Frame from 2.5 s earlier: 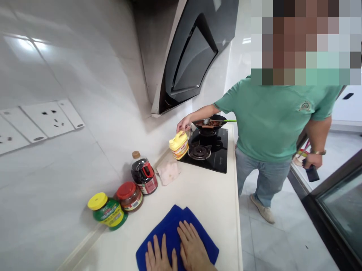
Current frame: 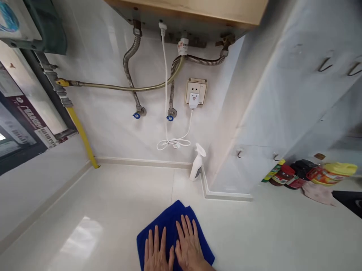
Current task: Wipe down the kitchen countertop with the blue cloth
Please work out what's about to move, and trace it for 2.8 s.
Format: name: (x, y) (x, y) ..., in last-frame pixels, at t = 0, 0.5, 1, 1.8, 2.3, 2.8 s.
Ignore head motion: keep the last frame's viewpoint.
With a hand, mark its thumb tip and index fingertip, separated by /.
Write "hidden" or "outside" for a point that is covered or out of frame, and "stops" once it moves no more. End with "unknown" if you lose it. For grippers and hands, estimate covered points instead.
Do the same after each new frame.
blue cloth: (174, 238) (171, 200) (166, 185) (176, 224) (173, 232) (169, 240)
left hand: (168, 247)/(165, 228) (167, 197)/(167, 187) (162, 179)/(163, 172) (164, 234)/(164, 220) unknown
right hand: (175, 243)/(176, 221) (172, 194)/(176, 183) (167, 178)/(171, 170) (178, 228)/(175, 211) unknown

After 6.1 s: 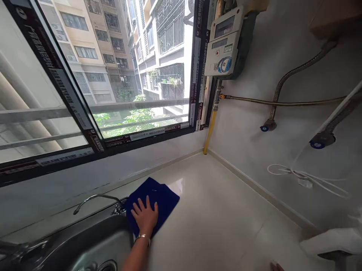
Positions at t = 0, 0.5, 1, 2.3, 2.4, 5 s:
blue cloth: (152, 205) outside outside outside outside hidden
left hand: (154, 204)/(146, 197) outside/(184, 259) outside unknown

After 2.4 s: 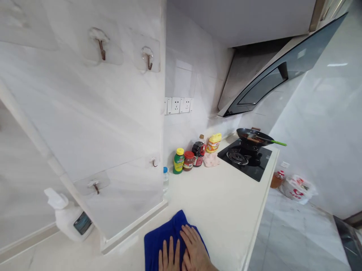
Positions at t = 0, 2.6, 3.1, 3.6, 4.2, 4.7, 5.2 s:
blue cloth: (175, 245) (246, 188) (248, 189) (235, 214) (211, 268) outside hidden
right hand: (189, 256)/(179, 232) (241, 187)/(241, 180) (243, 190)/(245, 183) (229, 216)/(230, 203) outside/(202, 247) outside unknown

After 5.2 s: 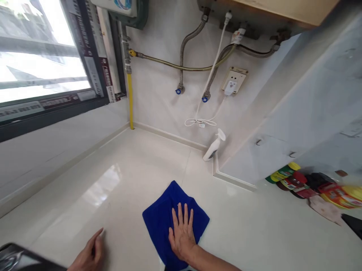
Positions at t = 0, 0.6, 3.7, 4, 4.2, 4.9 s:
blue cloth: (175, 221) (138, 236) (200, 179) (186, 170) (177, 165) (116, 172)
left hand: (100, 238)/(97, 231) (90, 242)/(92, 237) (91, 245)/(97, 240) (93, 249)/(98, 244) (94, 249)/(99, 244) (91, 251)/(100, 246)
right hand: (168, 230)/(173, 209) (129, 254)/(127, 226) (192, 177)/(198, 170) unknown

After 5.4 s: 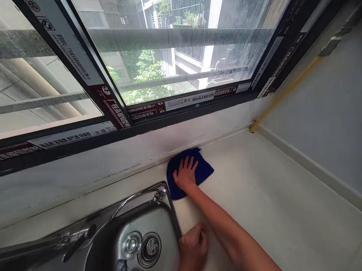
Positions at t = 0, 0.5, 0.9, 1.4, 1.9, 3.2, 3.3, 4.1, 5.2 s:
blue cloth: (188, 172) (182, 186) (196, 194) (195, 195) (180, 184) (187, 188) (185, 187) (181, 185) (182, 190)
left hand: (199, 232)/(205, 234) (198, 232)/(204, 234) (202, 237)/(208, 239) (202, 236)/(209, 238) (201, 238)/(208, 239) (201, 238)/(208, 240) (201, 238)/(208, 240) (201, 239)/(208, 241) (205, 251)/(213, 251)
right hand: (176, 170)/(182, 158) (175, 190)/(170, 177) (196, 204)/(188, 190) (184, 210)/(174, 197) (166, 196)/(160, 189) (175, 199)/(168, 189) (172, 199)/(165, 190) (169, 190)/(165, 186) (169, 207)/(167, 196)

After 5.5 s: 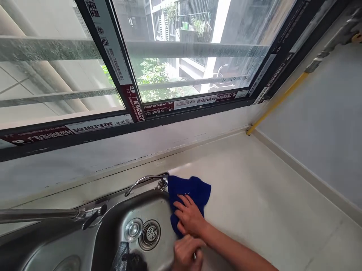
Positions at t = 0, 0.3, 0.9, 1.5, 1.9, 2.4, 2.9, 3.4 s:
blue cloth: (188, 202) (201, 227) (202, 231) (189, 194) (188, 192) (195, 229) outside outside
left hand: (196, 245)/(203, 246) (192, 228)/(193, 216) (195, 221)/(190, 205) (181, 182)/(176, 174) (179, 184)/(175, 176) (186, 216)/(184, 204) (204, 269)/(200, 247) outside/(204, 249)
right hand: (177, 223)/(176, 217) (187, 260)/(180, 243) (213, 236)/(200, 220) (193, 192)/(184, 182) (190, 192)/(183, 181) (200, 224)/(190, 212) outside/(210, 260) outside

